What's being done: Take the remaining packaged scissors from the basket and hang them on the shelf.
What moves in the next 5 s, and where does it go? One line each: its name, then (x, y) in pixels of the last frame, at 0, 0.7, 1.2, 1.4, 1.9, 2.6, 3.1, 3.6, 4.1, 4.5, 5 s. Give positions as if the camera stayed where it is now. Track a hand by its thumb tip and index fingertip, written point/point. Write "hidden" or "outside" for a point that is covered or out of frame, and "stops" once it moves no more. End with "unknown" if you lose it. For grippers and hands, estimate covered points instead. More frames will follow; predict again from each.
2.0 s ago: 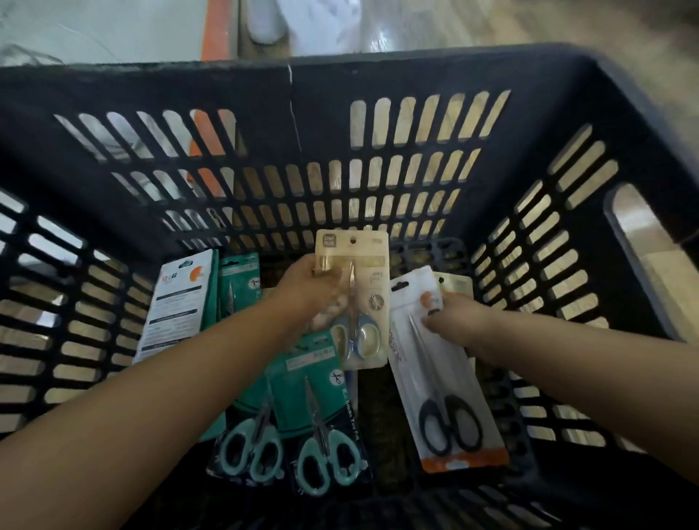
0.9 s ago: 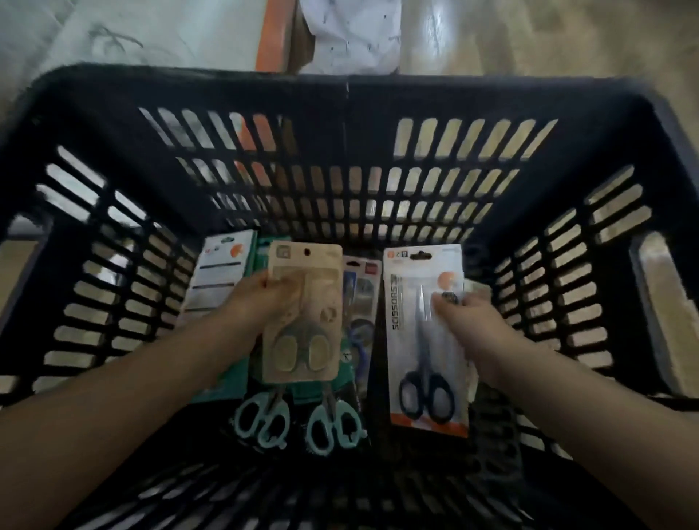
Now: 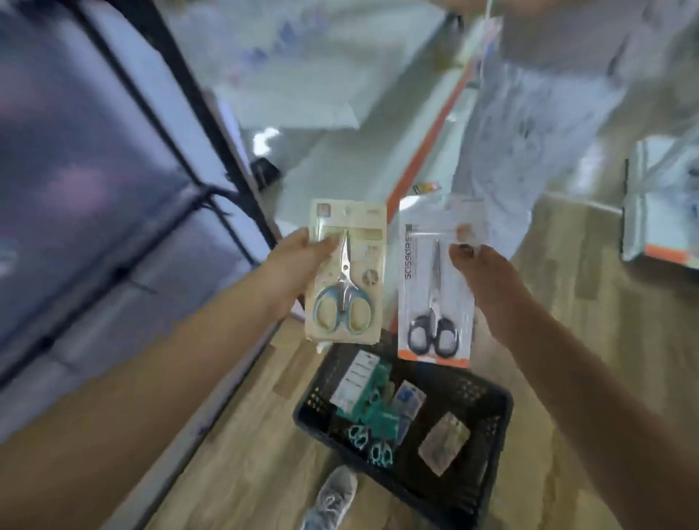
blue-handled scissors in cream pack: (345, 271) outside hidden hidden hidden hidden hidden hidden hidden outside outside
black-handled scissors in white pack: (439, 281) outside hidden hidden hidden hidden hidden hidden hidden hidden hidden
left hand: (335, 235)/(336, 241) outside unknown
right hand: (442, 237)/(445, 252) outside unknown

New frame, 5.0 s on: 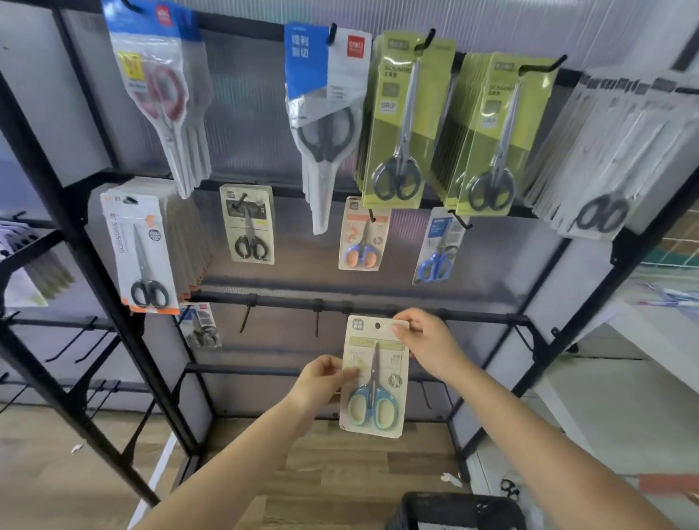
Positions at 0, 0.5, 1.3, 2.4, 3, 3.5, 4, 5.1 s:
blue-handled scissors in cream pack: (375, 376) (322, 365) (232, 386) (249, 337) (249, 320) (250, 325) (250, 325) hidden
left hand: (358, 367)/(349, 372) (305, 361)/(300, 366) (219, 383)/(211, 388) (236, 337)/(234, 342) (236, 324)/(237, 325) (242, 351)/(239, 348) outside/(381, 528) outside
right hand: (391, 325)/(389, 327) (340, 318)/(336, 322) (247, 346)/(243, 349) (256, 311)/(259, 313) (262, 309)/(265, 302) (302, 339)/(313, 323) outside outside

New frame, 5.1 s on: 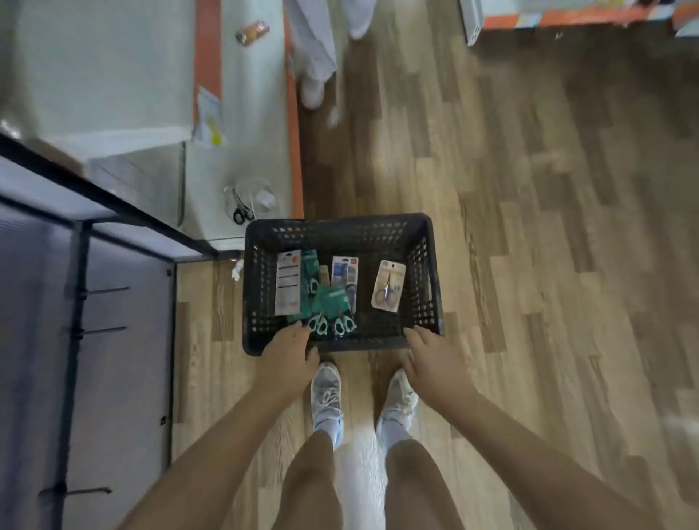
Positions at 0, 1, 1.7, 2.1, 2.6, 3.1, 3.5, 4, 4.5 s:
mint-handled scissors in teal pack: (340, 311) (340, 311) (343, 312) (345, 310) (350, 304) (355, 311) (356, 312) (344, 289) (342, 288)
left hand: (315, 342)/(309, 323) (348, 273)/(346, 255) (339, 294)/(329, 281) (344, 296)/(338, 286) (356, 285)/(355, 281) (357, 298)/(356, 293) (354, 315)/(357, 308) (341, 287)/(342, 282) (341, 287)/(342, 281)
right hand: (404, 354)/(402, 334) (381, 261)/(380, 249) (380, 287)/(387, 263) stops

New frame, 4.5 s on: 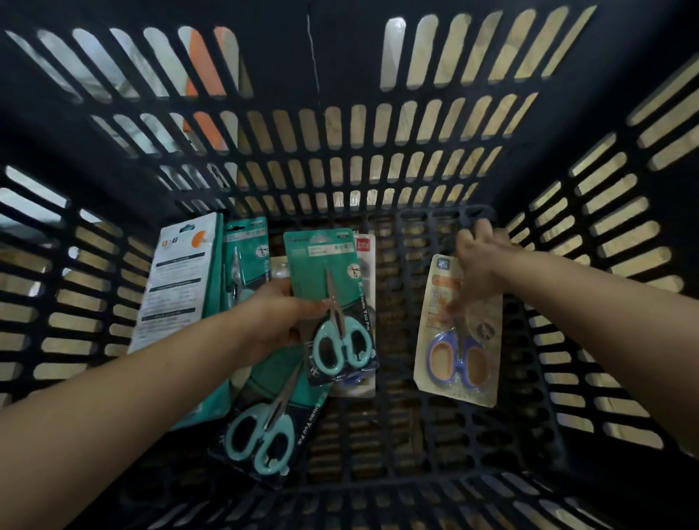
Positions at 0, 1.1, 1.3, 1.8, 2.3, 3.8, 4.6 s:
mint-handled scissors in teal pack: (331, 305) (319, 294) (319, 295) (320, 297) (318, 285) hidden hidden
purple-handled scissors in beige-orange pack: (460, 330) (405, 313) (402, 310) (402, 310) (399, 299) hidden hidden
left hand: (331, 308)/(335, 294) (322, 293)/(324, 284) (322, 294)/(325, 285) (322, 298)/(323, 285) (318, 286)/(318, 275) unknown
right hand: (440, 319)/(455, 242) (362, 284)/(357, 234) (369, 260)/(389, 216) (381, 294)/(423, 275) (393, 273)/(390, 277) unknown

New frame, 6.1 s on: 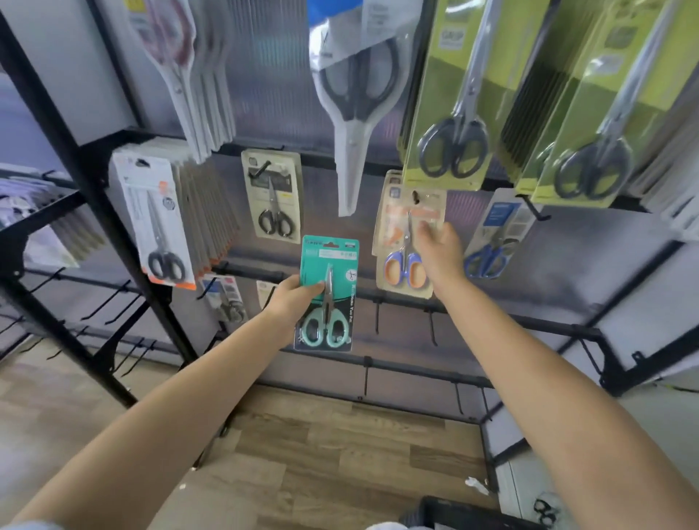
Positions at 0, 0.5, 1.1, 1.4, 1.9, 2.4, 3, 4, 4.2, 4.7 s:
mint-handled scissors in teal pack: (327, 293) (318, 294) (312, 340) (287, 366) (299, 398) (344, 373) (348, 363) (348, 320) stops
purple-handled scissors in beige-orange pack: (411, 240) (410, 226) stops
left hand: (323, 284)/(322, 281) (312, 286)/(311, 284) (295, 335)/(295, 330) (259, 365)/(261, 363) (261, 399)/(245, 406) (316, 362)/(309, 369) (322, 354)/(318, 362) (321, 312)/(318, 314) (315, 303)/(313, 301) (343, 339)/(343, 337)
right hand: (423, 220)/(423, 227) (424, 216)/(430, 223) (324, 285)/(332, 277) (289, 320)/(292, 321) (301, 357)/(304, 357) (351, 332)/(352, 332) (354, 326)/(356, 326) (356, 305)/(355, 297) (351, 305)/(355, 299) (388, 369)/(411, 343)

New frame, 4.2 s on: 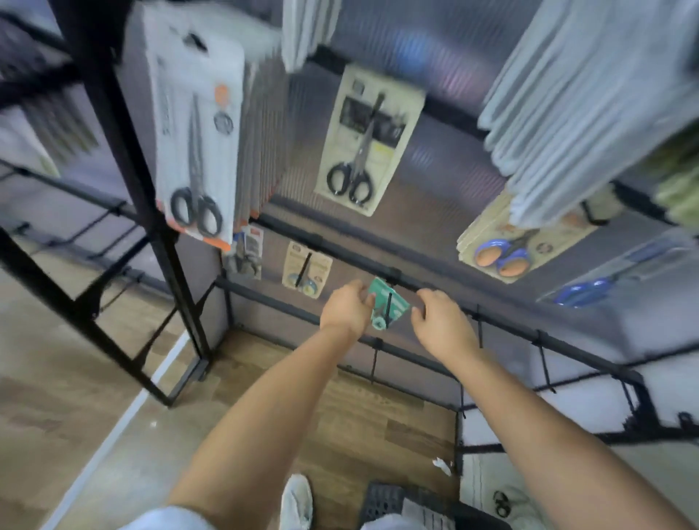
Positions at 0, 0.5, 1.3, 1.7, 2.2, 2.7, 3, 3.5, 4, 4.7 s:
black-handled scissors in white pack: (426, 516) (426, 516) (426, 516) (426, 516) (426, 516) (426, 516) (426, 516) (426, 516) (422, 524) outside
left hand: (372, 292)/(364, 285) (488, 414)/(467, 394) outside outside outside outside outside outside/(440, 529) outside/(434, 519) outside
right hand: (417, 305)/(418, 296) (543, 470)/(566, 428) outside outside outside outside outside outside outside outside

